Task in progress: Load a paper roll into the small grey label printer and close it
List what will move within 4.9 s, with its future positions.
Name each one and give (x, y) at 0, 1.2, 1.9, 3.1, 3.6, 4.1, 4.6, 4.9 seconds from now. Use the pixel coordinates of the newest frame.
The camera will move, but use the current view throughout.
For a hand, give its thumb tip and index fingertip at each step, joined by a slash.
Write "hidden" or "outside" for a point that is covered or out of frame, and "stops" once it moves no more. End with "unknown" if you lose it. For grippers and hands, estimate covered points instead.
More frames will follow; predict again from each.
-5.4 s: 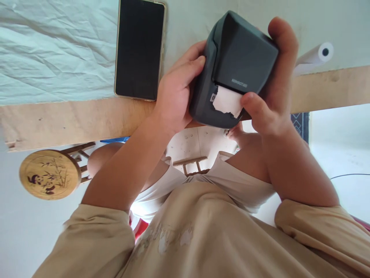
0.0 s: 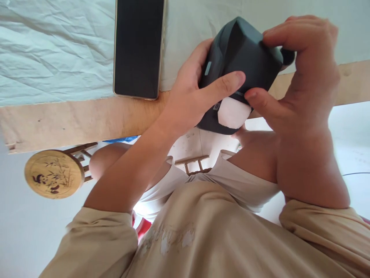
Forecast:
small grey label printer: (238, 75) hidden (232, 66) (238, 63) (235, 64) (236, 61) (235, 62) (232, 65)
thin paper roll with wide black core: (287, 58) (287, 58) (287, 58) (287, 58) (278, 59) (326, 45) (272, 47) (260, 44)
white paper roll with narrow core: (234, 113) hidden (239, 75) (344, 32) (332, 38) stops

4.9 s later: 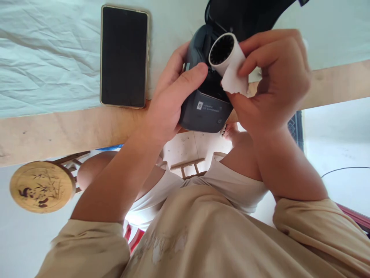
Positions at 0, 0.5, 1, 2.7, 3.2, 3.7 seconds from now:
small grey label printer: (209, 77) (213, 80) (216, 79) (217, 81) (214, 84) (212, 86)
thin paper roll with wide black core: (229, 60) (228, 79) (219, 89) (218, 111) (222, 108) (219, 105)
left hand: (206, 54)/(210, 43) (210, 55)/(214, 47) (212, 97)/(208, 46) (211, 57)/(214, 66) (166, 40)/(209, 58) (189, 56)/(205, 70)
right hand: (240, 84)/(245, 75) (236, 95)/(234, 81) (275, 82)/(276, 49) unknown

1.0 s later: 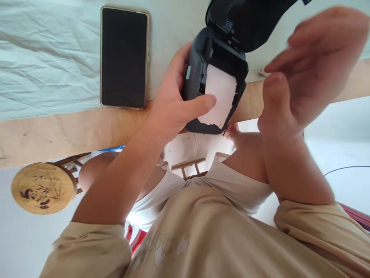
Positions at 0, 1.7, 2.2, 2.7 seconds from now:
small grey label printer: (216, 79) (217, 81) (215, 84) (213, 86)
thin paper roll with wide black core: (220, 89) (216, 113) (218, 112) (213, 111)
left hand: (212, 97)/(208, 45) (211, 56)/(214, 66) (165, 40)/(209, 58) (188, 56)/(205, 70)

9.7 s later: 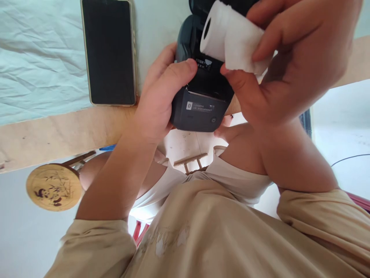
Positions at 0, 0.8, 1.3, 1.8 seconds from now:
small grey label printer: (205, 73) (205, 71) (206, 69) (203, 62)
white paper roll with narrow core: (228, 35) (213, 78) (210, 82) (207, 95)
left hand: (199, 45)/(199, 56) (197, 43)/(198, 55) (211, 85)/(196, 26) (204, 92)/(189, 25)
right hand: (231, 73)/(246, 62) (227, 104)/(237, 90) unknown

